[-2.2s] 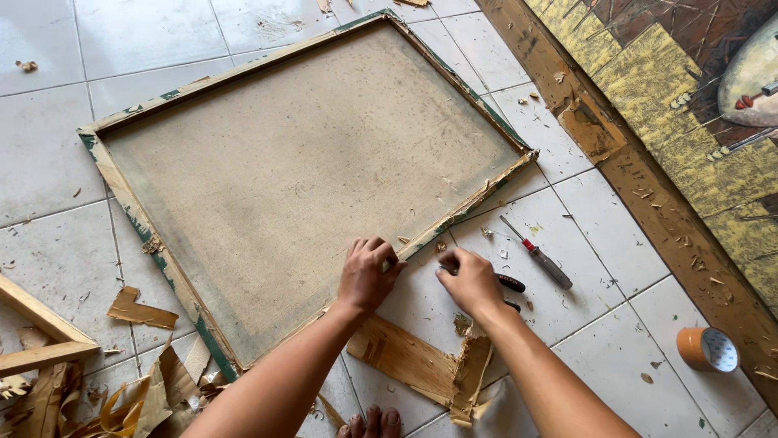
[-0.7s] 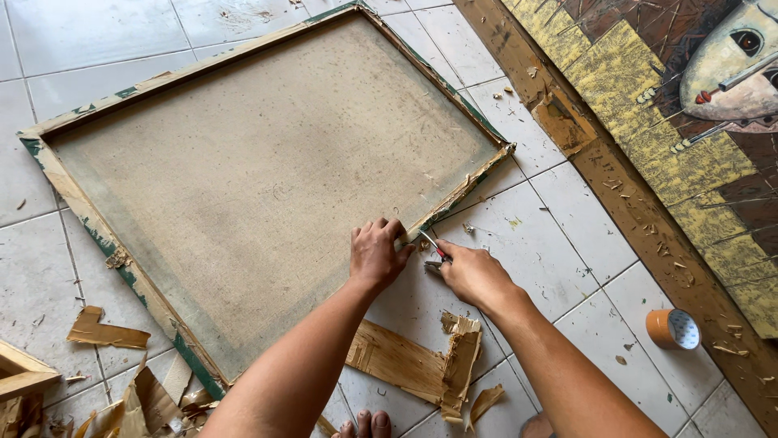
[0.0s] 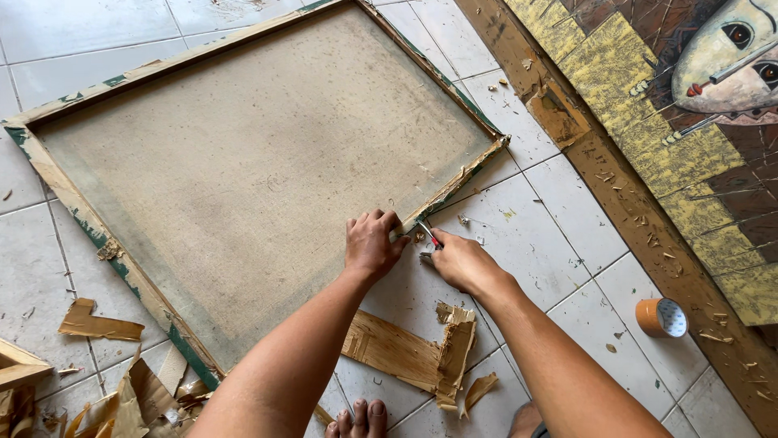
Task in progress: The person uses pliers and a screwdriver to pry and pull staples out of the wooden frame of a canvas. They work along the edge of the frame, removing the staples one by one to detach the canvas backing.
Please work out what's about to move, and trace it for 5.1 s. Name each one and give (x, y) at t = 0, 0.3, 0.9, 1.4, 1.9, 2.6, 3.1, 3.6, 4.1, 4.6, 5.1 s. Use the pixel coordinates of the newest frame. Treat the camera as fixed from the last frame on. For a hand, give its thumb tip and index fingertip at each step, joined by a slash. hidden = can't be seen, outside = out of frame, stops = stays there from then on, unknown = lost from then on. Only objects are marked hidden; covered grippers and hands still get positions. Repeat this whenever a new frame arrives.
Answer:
wooden-framed canvas with green edges: (263, 163) (260, 162) (258, 161) (259, 161) (267, 153) (264, 154) (265, 154) (263, 151) (274, 144) stops
screwdriver with red and dark handle: (439, 247) (435, 247) (419, 251) (433, 247) (427, 249) (421, 247) (410, 251) (423, 247) (423, 250) (423, 244) (413, 250)
left hand: (407, 242)/(396, 232) (406, 242)/(396, 232) (404, 240)/(394, 231) (397, 246)/(394, 227) (399, 236)/(390, 224) (396, 240)/(384, 232) stops
right hand: (439, 255)/(434, 232) (435, 258)/(432, 237) (417, 262)/(426, 238) (439, 239)/(446, 250) (425, 257)/(422, 236) (423, 234)/(417, 237) (405, 248)/(410, 242) (428, 235)/(430, 245) (422, 254)/(422, 240) (419, 248)/(415, 234) (406, 243)/(411, 234)

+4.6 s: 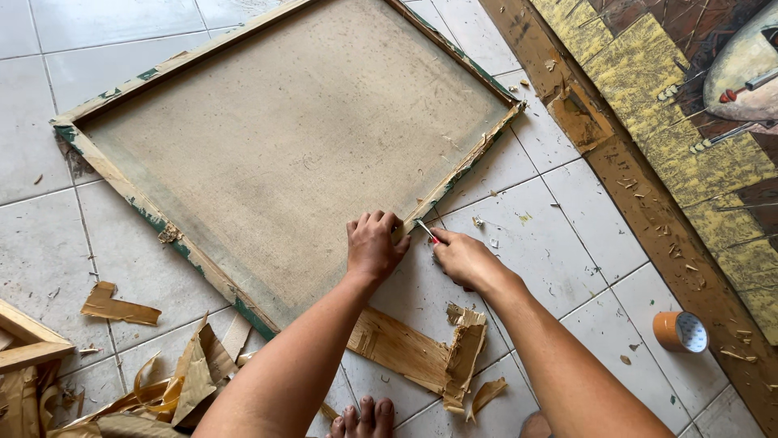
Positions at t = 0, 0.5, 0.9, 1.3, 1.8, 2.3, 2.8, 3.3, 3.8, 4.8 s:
screwdriver with red and dark handle: (438, 245) (427, 250) (428, 250) (498, 253) (492, 265) (537, 263) stops
pliers with black and orange handles: (474, 271) (474, 271) (474, 271) (474, 271) (473, 268) (464, 272) (501, 182) (482, 192) (471, 203) (464, 214)
right hand: (433, 248)/(429, 234) (419, 242)/(425, 233) (429, 234)/(435, 256) (494, 262)/(496, 242) (487, 294)/(495, 267) (467, 268)/(479, 299) (492, 196)/(502, 208) (486, 210)/(496, 208) (475, 194)/(477, 217) (459, 215)/(470, 239)

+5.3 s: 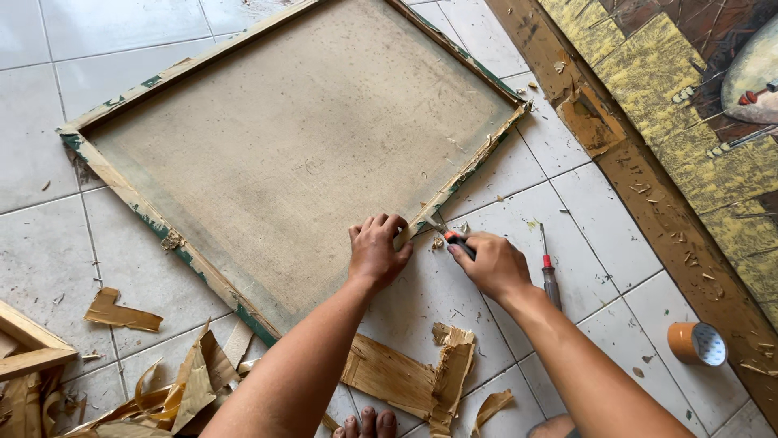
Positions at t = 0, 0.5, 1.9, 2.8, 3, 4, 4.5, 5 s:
wooden-framed canvas with green edges: (299, 141) (317, 144) (310, 148) (312, 144) (313, 140) (318, 119) stops
screwdriver with red and dark handle: (548, 273) (548, 273) (548, 273) (548, 273) (544, 272) (429, 267) (426, 258) (421, 259)
pliers with black and orange handles: (455, 240) (456, 232) (445, 244) (422, 258) stops
left hand: (411, 246)/(403, 231) (408, 245)/(401, 231) (409, 245)/(400, 231) (398, 261)/(383, 254) (389, 225)/(389, 236) (396, 246)/(378, 237) stops
right hand: (455, 247)/(462, 257) (460, 251)/(472, 244) (447, 254)/(463, 253) (471, 264)/(472, 258) (525, 278)/(557, 268) (431, 276)/(424, 253) (426, 265)/(419, 244) (419, 263)/(413, 244)

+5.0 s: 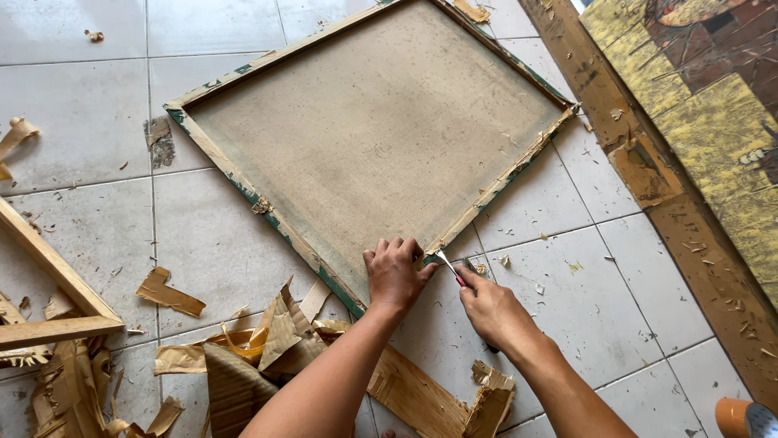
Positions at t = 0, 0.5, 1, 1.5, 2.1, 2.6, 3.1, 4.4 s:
screwdriver with red and dark handle: (466, 286) (457, 285) (467, 287) (461, 284) (436, 330) (436, 330) (436, 330) (450, 321)
pliers with black and orange handles: (479, 277) (479, 277) (479, 277) (479, 277) (481, 294) (469, 268) (467, 268) (493, 280)
left hand: (435, 269)/(417, 260) (436, 264)/(418, 258) (437, 251)/(419, 256) (426, 251)/(418, 254) (427, 252)/(425, 254) (429, 251)/(423, 252) (430, 250)/(423, 252) (432, 249)/(426, 242)
right hand: (464, 290)/(457, 269) (459, 271)/(464, 295) (470, 289)/(464, 275) (463, 286)/(455, 267) (475, 320)/(489, 310) (468, 290)/(476, 283) (457, 280)/(471, 285) (442, 331)/(444, 333)

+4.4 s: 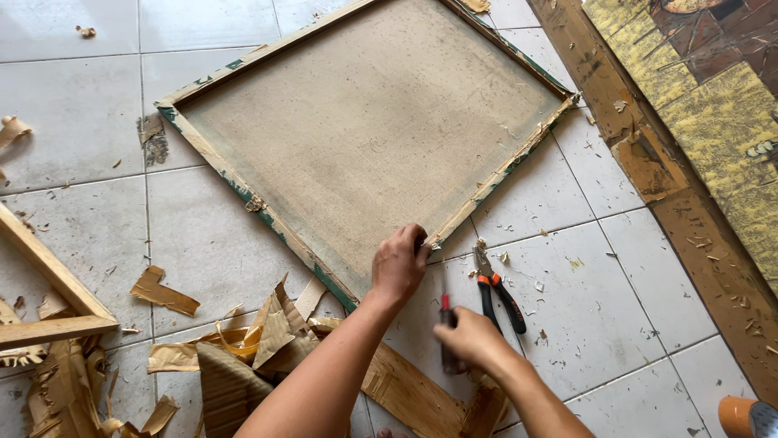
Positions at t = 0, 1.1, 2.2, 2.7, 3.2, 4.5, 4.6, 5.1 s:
screwdriver with red and dark handle: (447, 319) (473, 275) (469, 287) (465, 285) (465, 281) (445, 294) stops
left hand: (429, 246)/(423, 239) (432, 264)/(416, 256) stops
right hand: (439, 329)/(441, 332) (481, 288)/(460, 268) (470, 276)/(463, 264) (460, 294)/(454, 268) (465, 294)/(457, 269) (441, 280)/(445, 267) (444, 279)/(447, 266) (436, 302)/(438, 271)

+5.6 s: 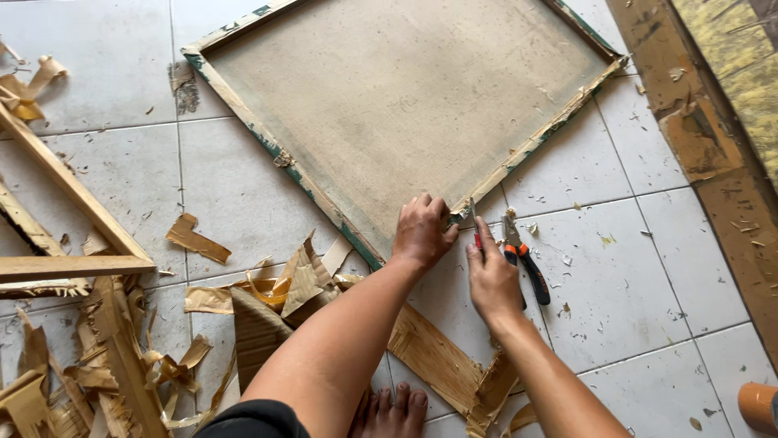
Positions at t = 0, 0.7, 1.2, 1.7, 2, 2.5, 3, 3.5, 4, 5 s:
screwdriver with red and dark handle: (480, 249) (496, 254) (492, 253) (483, 254) (481, 263) (491, 277) stops
pliers with black and orange handles: (519, 254) (519, 254) (519, 254) (519, 254) (519, 254) (519, 252) (521, 239) (500, 224) (497, 235) (504, 233)
right hand: (476, 248)/(482, 220) (483, 255)/(481, 234) (484, 258)/(480, 242) (475, 258)/(480, 248) (475, 244)/(460, 247) (491, 264)/(495, 262) (517, 250)/(517, 268) (502, 247)/(512, 242) (483, 232)/(487, 255) (504, 251)/(514, 247)

